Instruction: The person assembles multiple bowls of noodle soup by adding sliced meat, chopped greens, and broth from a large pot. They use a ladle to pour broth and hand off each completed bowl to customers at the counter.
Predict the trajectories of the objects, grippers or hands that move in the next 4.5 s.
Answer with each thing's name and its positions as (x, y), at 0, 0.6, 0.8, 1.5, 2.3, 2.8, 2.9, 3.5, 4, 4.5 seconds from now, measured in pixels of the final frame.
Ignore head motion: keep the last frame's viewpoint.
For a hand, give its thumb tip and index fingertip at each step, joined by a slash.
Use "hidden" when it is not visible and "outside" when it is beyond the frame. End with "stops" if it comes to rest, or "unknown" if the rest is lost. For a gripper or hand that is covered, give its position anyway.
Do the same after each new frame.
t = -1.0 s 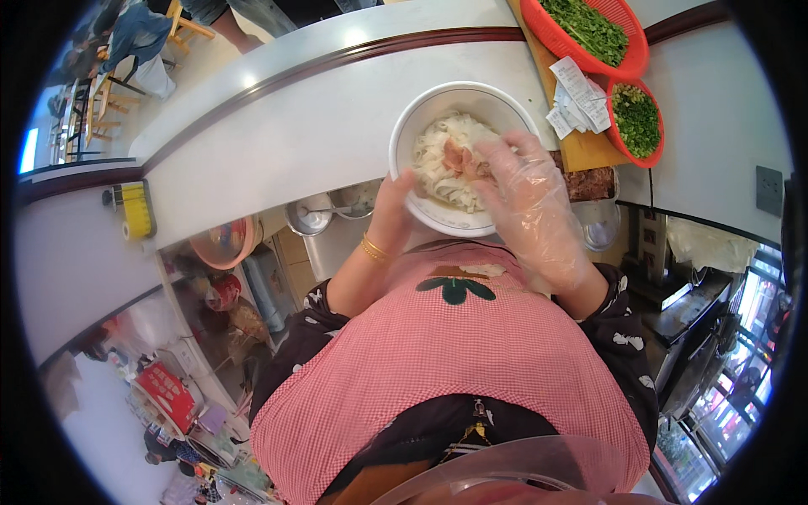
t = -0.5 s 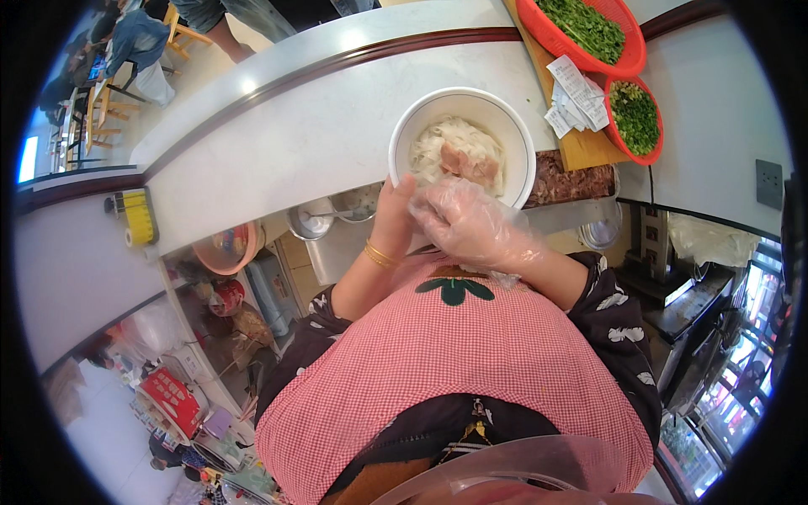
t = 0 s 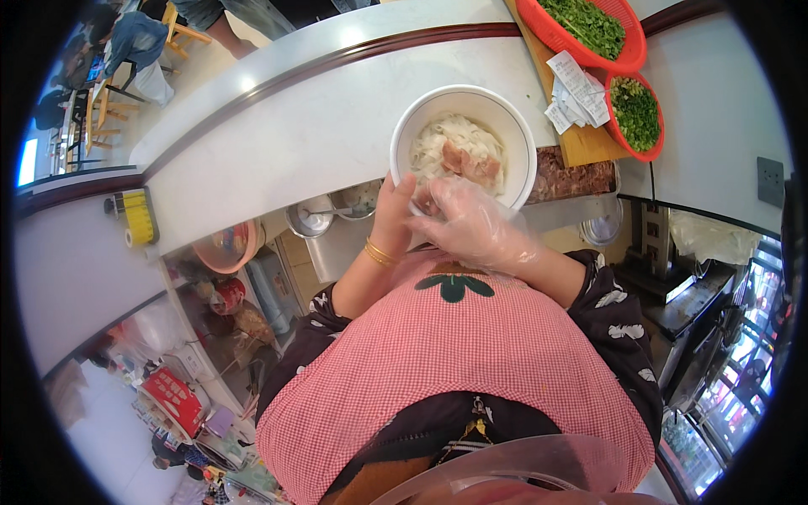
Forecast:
white bowl of noodles: (463, 154) (453, 168) (430, 169) (453, 196) (485, 168) (490, 130) (487, 122) (485, 110) (494, 107) (502, 98)
portion of sliced meat: (471, 162) (463, 171) (436, 170) (459, 197) (487, 171) (499, 134) (496, 124) (490, 108) (499, 105) (510, 99)
portion of sliced meat: hidden hidden hidden (531, 175) (501, 144) (486, 110) (482, 103) (487, 88) (496, 86) (502, 75)
left hand: (410, 172)/(424, 162) (399, 183)/(409, 166) (375, 184)/(388, 169) (402, 205)/(411, 189) (441, 187)/(449, 172) (452, 145)/(451, 133) (451, 136)/(451, 126) (444, 128)/(449, 118) (454, 123)/(454, 114) (456, 119)/(465, 109)
right hand: (417, 221)/(426, 204) (512, 149)/(518, 134) (545, 169)/(552, 160) (536, 168)/(534, 164) (519, 162)/(521, 127) (598, 43)/(595, 33) (589, 51)/(586, 38) (589, 34)/(586, 22) (558, 34)/(546, 12) (573, 8)/outside

